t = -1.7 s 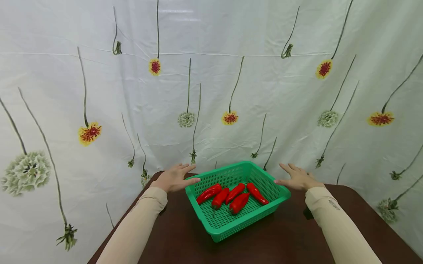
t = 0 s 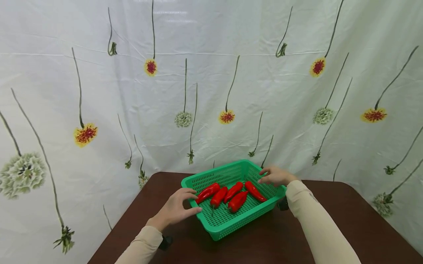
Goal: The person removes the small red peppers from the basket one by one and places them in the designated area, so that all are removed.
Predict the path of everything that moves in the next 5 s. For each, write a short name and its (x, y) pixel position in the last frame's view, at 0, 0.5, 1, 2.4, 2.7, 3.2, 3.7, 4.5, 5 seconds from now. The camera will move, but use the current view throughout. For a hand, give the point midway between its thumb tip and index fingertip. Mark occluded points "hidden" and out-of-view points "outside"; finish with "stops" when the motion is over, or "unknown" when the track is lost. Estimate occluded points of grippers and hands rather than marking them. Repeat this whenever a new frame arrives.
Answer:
small red pepper: (254, 191) (254, 191) (254, 191) (254, 191) (252, 195) (250, 198) (249, 198) (247, 197) (245, 193)
left hand: (191, 204) (192, 206) (191, 208) (189, 212) stops
right hand: (249, 178) (248, 178) (248, 178) (244, 187) (244, 190) (243, 195) (241, 196) (241, 196) (239, 191)

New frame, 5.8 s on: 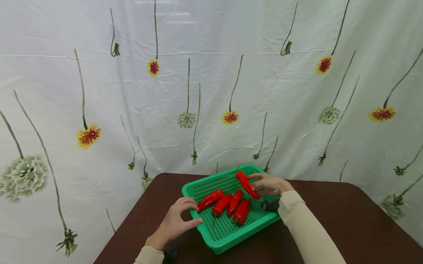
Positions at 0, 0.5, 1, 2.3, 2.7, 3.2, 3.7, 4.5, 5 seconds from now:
small red pepper: (247, 185) (249, 179) (254, 178) (283, 195) (296, 200) (313, 207) (315, 218) (317, 225) (317, 225)
right hand: (241, 182) (243, 177) (249, 175) (278, 193) (292, 197) (309, 204) (308, 215) (310, 220) (310, 221)

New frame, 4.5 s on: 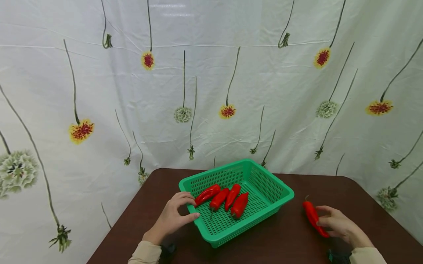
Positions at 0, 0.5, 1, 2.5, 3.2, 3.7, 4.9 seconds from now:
right hand: (307, 214) (306, 215) (305, 215) (302, 217) (302, 201) (282, 184) (243, 181)

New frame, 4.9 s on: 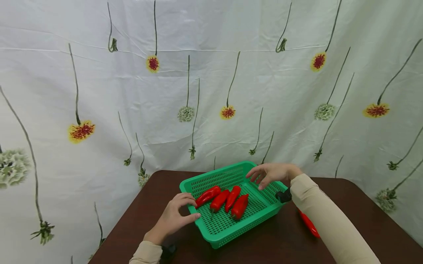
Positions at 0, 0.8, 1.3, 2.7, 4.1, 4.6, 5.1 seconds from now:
plump red pepper: (239, 207) (239, 207) (239, 207) (241, 209) (239, 213) stops
right hand: (243, 182) (236, 193) (234, 197) (235, 205) (236, 213) stops

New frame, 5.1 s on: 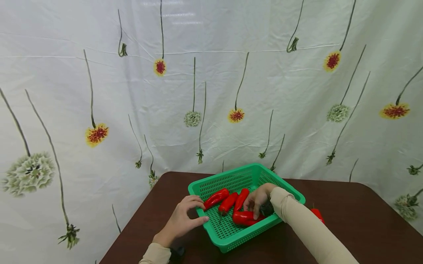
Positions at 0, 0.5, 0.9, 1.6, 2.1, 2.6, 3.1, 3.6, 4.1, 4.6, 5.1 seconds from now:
plump red pepper: (247, 218) (245, 215) (243, 211) (239, 201) (238, 193) (241, 191) (247, 190) (251, 189) (258, 191) (265, 193) (275, 198)
right hand: (244, 217) (240, 214) (236, 211) (231, 202) (230, 194) (233, 190) (239, 187) (244, 185) (250, 186) (258, 189) (268, 194)

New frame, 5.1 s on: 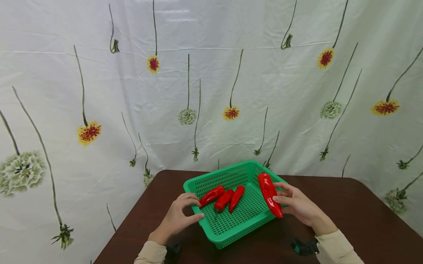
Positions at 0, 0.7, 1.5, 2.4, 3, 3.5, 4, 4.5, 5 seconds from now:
plump red pepper: (270, 194) (286, 193) (305, 191) (315, 200) (323, 206) (325, 211) (327, 217) stops
right hand: (263, 190) (279, 189) (296, 186) (306, 197) (314, 202) unknown

